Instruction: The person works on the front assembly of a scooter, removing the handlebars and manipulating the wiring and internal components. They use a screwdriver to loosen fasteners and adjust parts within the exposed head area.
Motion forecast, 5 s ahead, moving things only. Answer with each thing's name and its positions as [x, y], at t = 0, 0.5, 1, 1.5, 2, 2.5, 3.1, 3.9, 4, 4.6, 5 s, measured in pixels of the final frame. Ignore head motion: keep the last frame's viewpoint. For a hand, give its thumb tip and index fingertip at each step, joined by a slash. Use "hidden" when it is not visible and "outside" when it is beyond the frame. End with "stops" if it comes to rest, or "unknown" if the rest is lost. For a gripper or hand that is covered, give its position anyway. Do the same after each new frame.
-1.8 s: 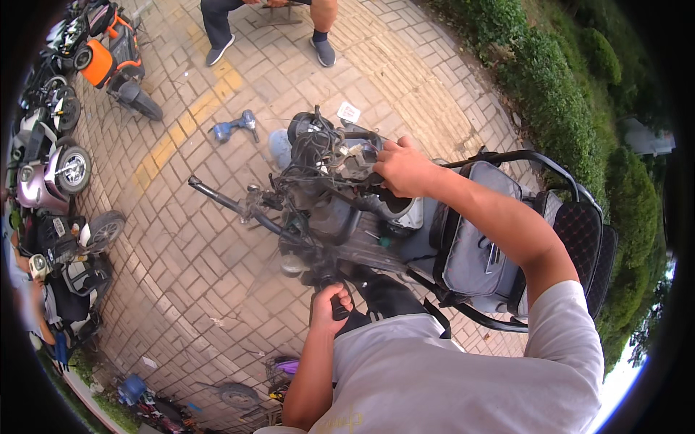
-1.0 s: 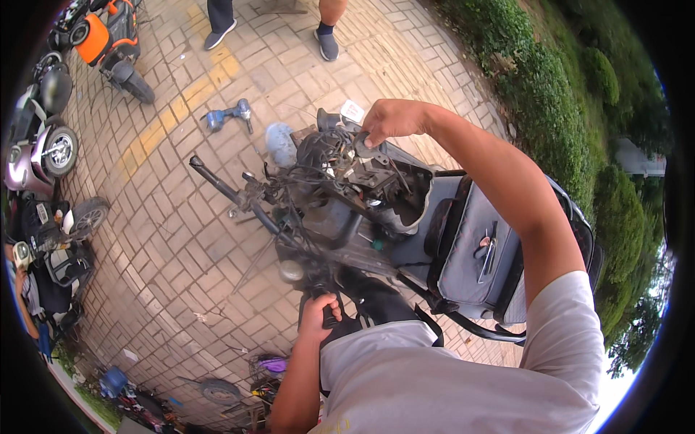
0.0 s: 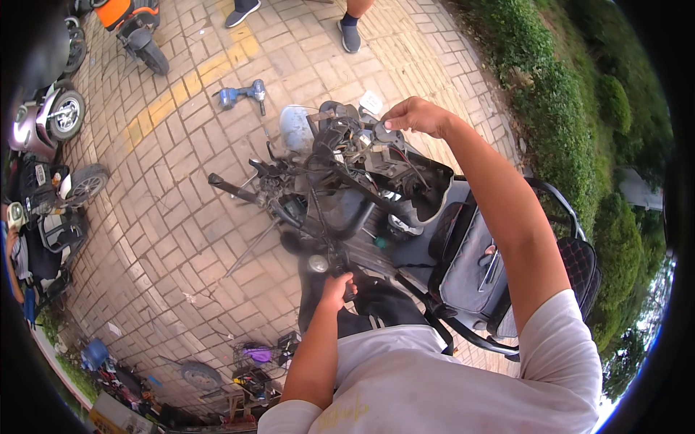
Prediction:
black scooter handlebar: [291, 220] [277, 226] [282, 233] [285, 240] [283, 239] [291, 227] stops
left hand: [351, 273]/[347, 275] [338, 284]/[336, 285] [345, 283]/[346, 285] [352, 286]/[350, 284] [347, 293]/[339, 287] [306, 342]/[298, 334] [316, 382]/[313, 379] [225, 377]/[227, 374] [222, 377]/[224, 374] [188, 370]/[193, 365] [138, 383]/[140, 380]
right hand: [386, 127]/[382, 123] [379, 127]/[377, 123] [379, 130]/[378, 124] [388, 131]/[387, 128] [388, 128]/[383, 127] [426, 130]/[421, 121] [361, 321]/[357, 307] [232, 269]/[236, 264] [226, 264]/[229, 259] [74, 318]/[77, 315] [88, 300]/[90, 300]

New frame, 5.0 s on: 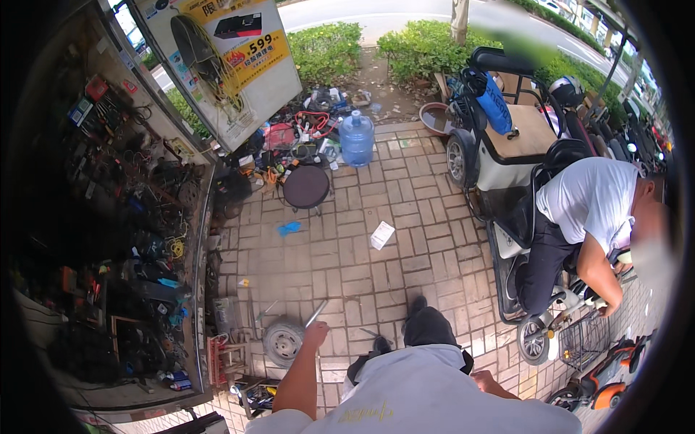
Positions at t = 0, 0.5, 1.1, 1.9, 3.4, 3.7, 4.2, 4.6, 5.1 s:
dark green work glove: hidden hidden hidden [344, 142] [269, 221] [330, 351] [409, 424] outside hidden
left hand: [327, 328]/[328, 327] [332, 254]/[332, 257] [324, 158]/[324, 161] [376, 153]/[378, 157] [305, 220]/[300, 243] [345, 338]/[342, 338] [409, 424]/[407, 424] outside outside
right hand: [471, 373]/[468, 376] [437, 186]/[437, 190] [354, 108]/[356, 111] [346, 142]/[349, 140] [253, 208]/[253, 216] [306, 343]/[321, 342] [387, 422]/[393, 413] outside unknown

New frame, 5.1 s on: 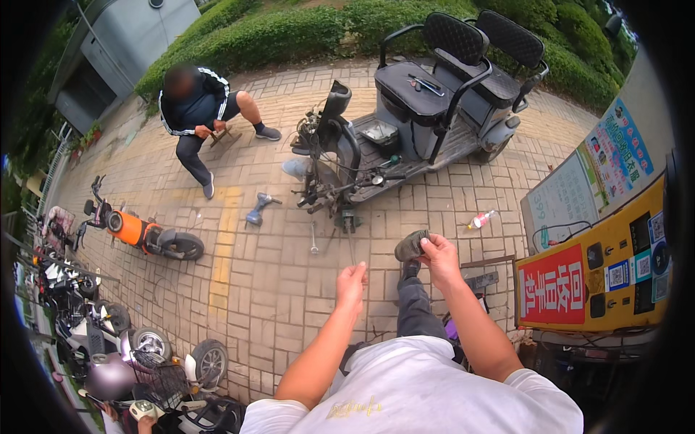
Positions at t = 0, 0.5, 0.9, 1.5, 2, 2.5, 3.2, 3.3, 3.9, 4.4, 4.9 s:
dark green work glove: [410, 246] [401, 101] [369, 60] [312, 77] [295, 114] [296, 131] [298, 129] [299, 129] [302, 124] [309, 117] [304, 119]
left hand: [362, 262]/[361, 269] [317, 156]/[318, 158] [318, 131]/[315, 135] [320, 132]/[316, 136] [318, 130]/[316, 135] [319, 129]/[319, 133] stops
right hand: [422, 239]/[420, 238] [413, 92]/[409, 93] [378, 45]/[374, 48] [314, 69]/[313, 73] [306, 110]/[306, 112] [317, 122]/[314, 126] [315, 122]/[312, 123] [316, 123]/[312, 124] [323, 112]/[321, 117] [325, 107]/[321, 113] [314, 117]/[313, 117]

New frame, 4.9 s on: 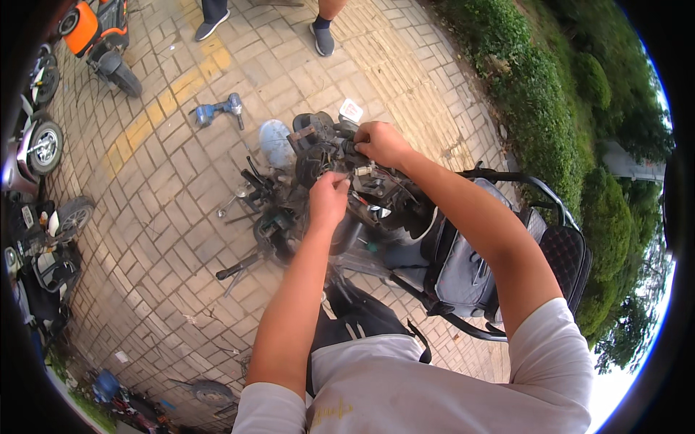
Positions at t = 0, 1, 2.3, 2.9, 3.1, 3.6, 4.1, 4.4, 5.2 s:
dark green work glove: [346, 133] [338, 138] [359, 135] [455, 160] [456, 198] [438, 226] [429, 224] [453, 205] [412, 178]
wire bundle with white connector: [354, 189] [354, 190] [347, 185] [353, 184] [372, 181] [383, 179] [382, 183] [374, 183] [356, 196]
left hand: [347, 180]/[342, 179] [348, 181]/[344, 179] [336, 174]/[334, 172] [348, 175]/[348, 164] [370, 177]/[376, 167] [373, 172]/[373, 169] [370, 179]/[372, 176] [363, 182]/[368, 166] [269, 261]/[264, 250]
right hand: [360, 153]/[360, 147] [363, 170]/[353, 166] [377, 158]/[367, 157] [471, 166]/[469, 159] [468, 198]/[467, 192] [444, 232]/[443, 227] [437, 235]/[437, 231] [460, 208]/[460, 204] [427, 180]/[422, 174]

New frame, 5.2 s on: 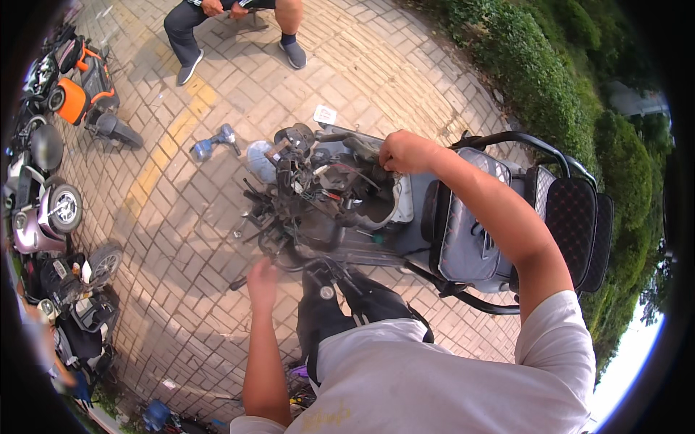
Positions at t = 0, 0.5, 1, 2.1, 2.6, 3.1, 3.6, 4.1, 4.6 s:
dark green work glove: [375, 165] [388, 139] [314, 180] [259, 377] [206, 346] stops
left hand: [272, 267]/[267, 258] [274, 277]/[270, 270] [283, 296]/[277, 289] [303, 376]/[303, 372] [308, 386]/[312, 385] [253, 371]/[253, 367] [261, 351]/[260, 347] [302, 268]/[296, 256] [350, 229]/[345, 222]
right hand: [389, 163]/[385, 158] [394, 139]/[391, 134] [350, 190]/[342, 190] [233, 372]/[249, 366] [248, 384]/[240, 375] [343, 333]/[340, 323] [389, 239]/[380, 239] [374, 198]/[372, 197] [390, 204]/[398, 193]

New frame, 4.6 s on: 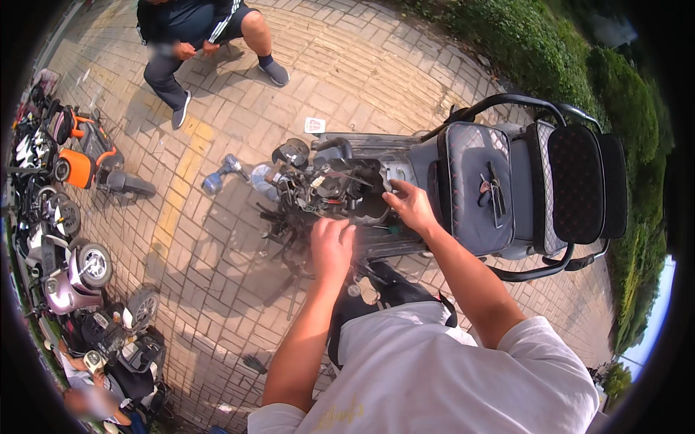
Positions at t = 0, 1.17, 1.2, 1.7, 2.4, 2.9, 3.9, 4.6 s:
wire bundle with white connector: [324, 201] [312, 190] [312, 191] [317, 197] [318, 203] [314, 195] [318, 204] [320, 202]
left hand: [352, 229]/[345, 223] [311, 195]/[306, 189] [309, 194]/[304, 187] [314, 202]/[309, 198] [316, 202]/[311, 195] [314, 189]/[306, 183] [320, 206]/[319, 199] [320, 207]/[322, 202]
right hand: [386, 196]/[393, 184] [380, 181]/[379, 167] [380, 181]/[379, 167] [380, 182]/[380, 168] [324, 195]/[325, 192] [336, 198]/[333, 193] [331, 196]/[334, 189] [327, 200]/[334, 194]

